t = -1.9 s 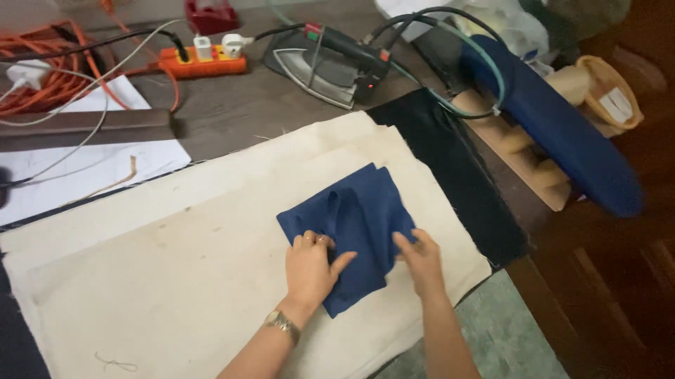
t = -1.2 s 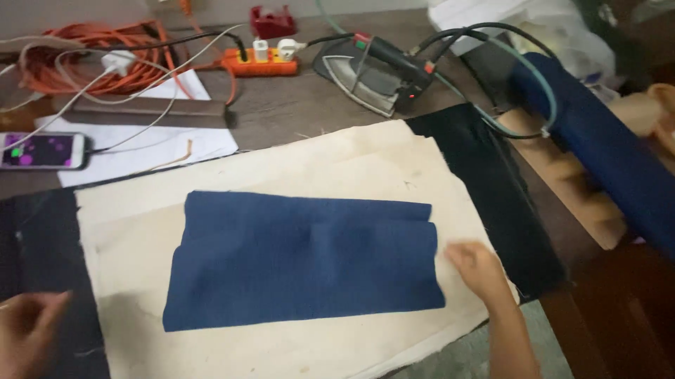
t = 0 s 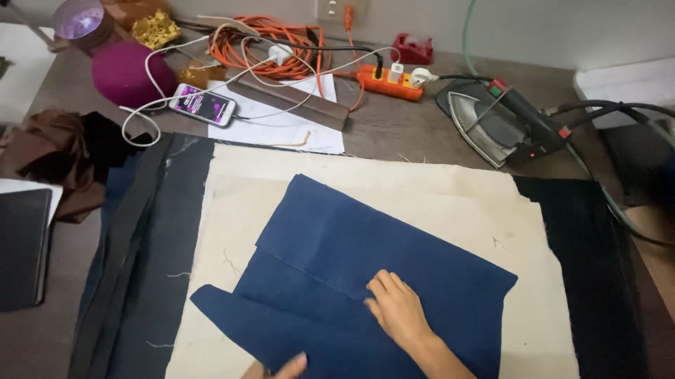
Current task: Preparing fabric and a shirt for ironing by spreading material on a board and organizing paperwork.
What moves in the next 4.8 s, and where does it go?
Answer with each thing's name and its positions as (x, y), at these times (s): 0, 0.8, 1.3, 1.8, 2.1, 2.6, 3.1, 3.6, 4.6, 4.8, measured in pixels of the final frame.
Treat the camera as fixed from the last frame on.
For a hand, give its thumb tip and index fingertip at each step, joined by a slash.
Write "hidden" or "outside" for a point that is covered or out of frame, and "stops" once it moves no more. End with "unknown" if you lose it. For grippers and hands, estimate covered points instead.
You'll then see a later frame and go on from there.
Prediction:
blue fabric sheet: (353, 290) (337, 289) (316, 303) (354, 279) (356, 281) (347, 259) (356, 267) (373, 270) (412, 262) (425, 270)
right hand: (368, 301)/(371, 291) (395, 266)/(394, 262) (663, 321)/(659, 319) (571, 252)/(562, 235) (573, 255)/(573, 252) (601, 205)/(625, 191) (622, 323)/(629, 317) (626, 248)/(624, 234) (607, 208)/(610, 201) (611, 193)/(619, 182)

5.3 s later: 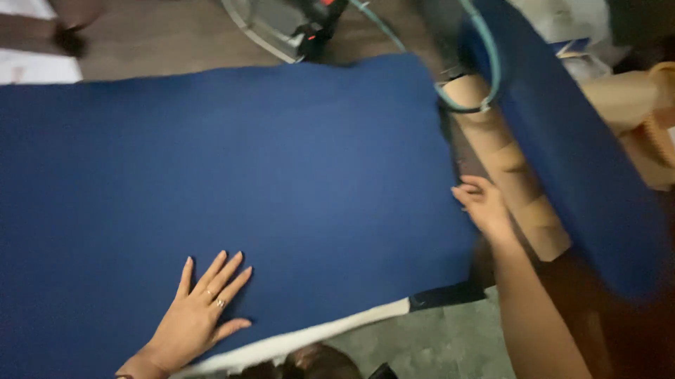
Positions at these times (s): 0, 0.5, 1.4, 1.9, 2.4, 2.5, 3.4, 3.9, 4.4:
blue fabric sheet: (169, 211) (96, 251) (82, 263) (61, 284) (48, 286) (64, 283) (87, 251) (16, 238) (32, 226)
left hand: (249, 323)/(249, 270) outside/(113, 354) outside/(146, 359) outside/(137, 363) (146, 366)/(128, 323) (157, 341)/(137, 298) outside outside outside
right hand: (454, 189)/(460, 179) (455, 226)/(467, 226) (449, 271)/(459, 263) (472, 279)/(487, 273) (432, 214)/(462, 199) (387, 207)/(412, 183) (189, 181)/(214, 152) (170, 171)/(196, 144) (161, 173)/(188, 145)

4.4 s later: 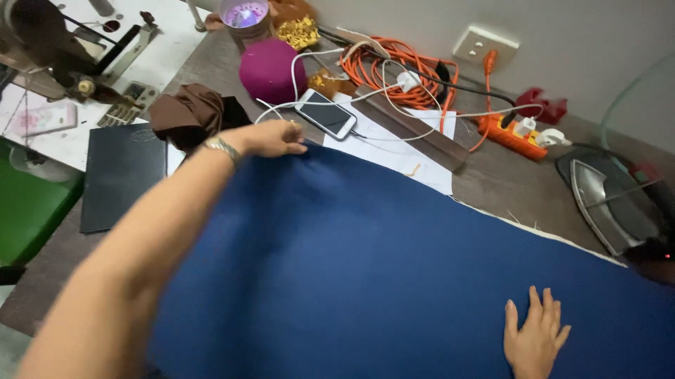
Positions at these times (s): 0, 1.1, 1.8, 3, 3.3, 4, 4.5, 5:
blue fabric sheet: (401, 290) (388, 306) (388, 306) (444, 322) (449, 320) (465, 310) (472, 318) (483, 346)
left hand: (305, 152)/(299, 147) (324, 236)/(328, 209) outside outside outside outside outside outside
right hand: (511, 304)/(533, 290) (515, 307)/(537, 292) outside outside outside outside outside outside

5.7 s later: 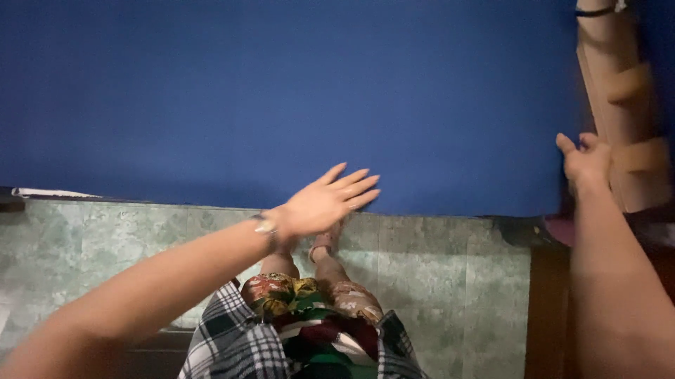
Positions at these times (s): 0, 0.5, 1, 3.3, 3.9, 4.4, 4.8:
blue fabric sheet: (258, 89) (250, 95) (249, 102) (249, 102) hidden hidden hidden
left hand: (334, 201)/(377, 190) (274, 209)/(315, 197) (322, 186)/(329, 144) (490, 318)/(533, 306) outside outside outside
right hand: (558, 135)/(578, 135) (575, 152)/(584, 156) (476, 98)/(498, 71) outside outside outside outside

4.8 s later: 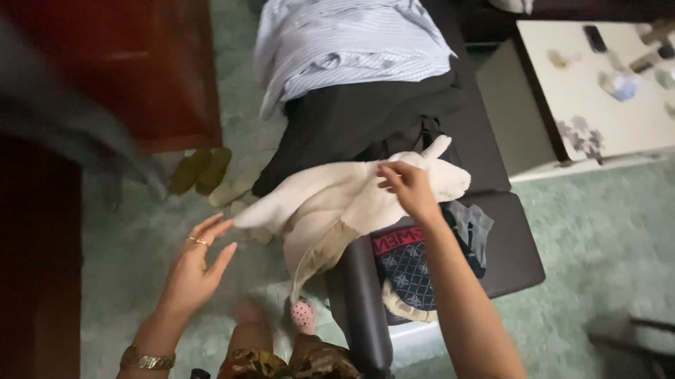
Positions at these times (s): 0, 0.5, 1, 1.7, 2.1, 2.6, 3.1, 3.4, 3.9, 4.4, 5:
white checked shirt: (353, 44) (353, 44) (353, 44) outside outside (359, 36) (357, 32) (355, 46) (363, 44) (364, 50) (360, 51)
wire clothes hanger: hidden hidden hidden outside outside (472, 20) (472, 20) (472, 20) (472, 20) (472, 20) outside
left hand: (232, 250)/(230, 224) (169, 138)/(178, 123) (222, 107)/(233, 86) (289, 47)/(299, 37) outside (385, 40)/(380, 38) (376, 32)/(385, 35) (382, 31)/(383, 25) (389, 21)/(398, 27) outside outside
right hand: (382, 167)/(379, 167) (361, 165)/(361, 174) (444, 48)/(443, 59) outside/(465, 1) outside (421, 75)/(430, 57) (382, 58)/(377, 64) (384, 49)/(380, 56) (388, 36)/(387, 47) (406, 85)/(396, 98) (387, 38)/(386, 37)

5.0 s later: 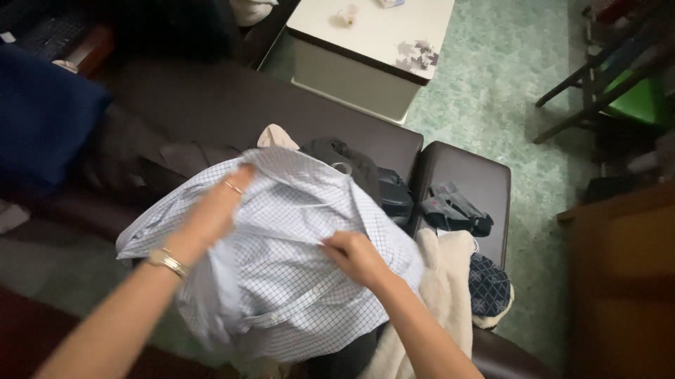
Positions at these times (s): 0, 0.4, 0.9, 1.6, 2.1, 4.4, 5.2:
white checked shirt: (290, 253) (296, 250) (292, 249) (291, 247) (280, 245) outside outside
wire clothes hanger: (322, 216) (433, 161) (406, 223) (415, 213) (526, 198) hidden hidden
left hand: (224, 207)/(251, 172) (299, 228)/(324, 206) (305, 184)/(304, 143) (304, 180)/(288, 125) (346, 236)/(364, 200) unknown
right hand: (325, 249)/(320, 245) (462, 176)/(430, 173) (419, 206)/(400, 218) (448, 188)/(426, 198) (580, 175)/(532, 179) outside outside

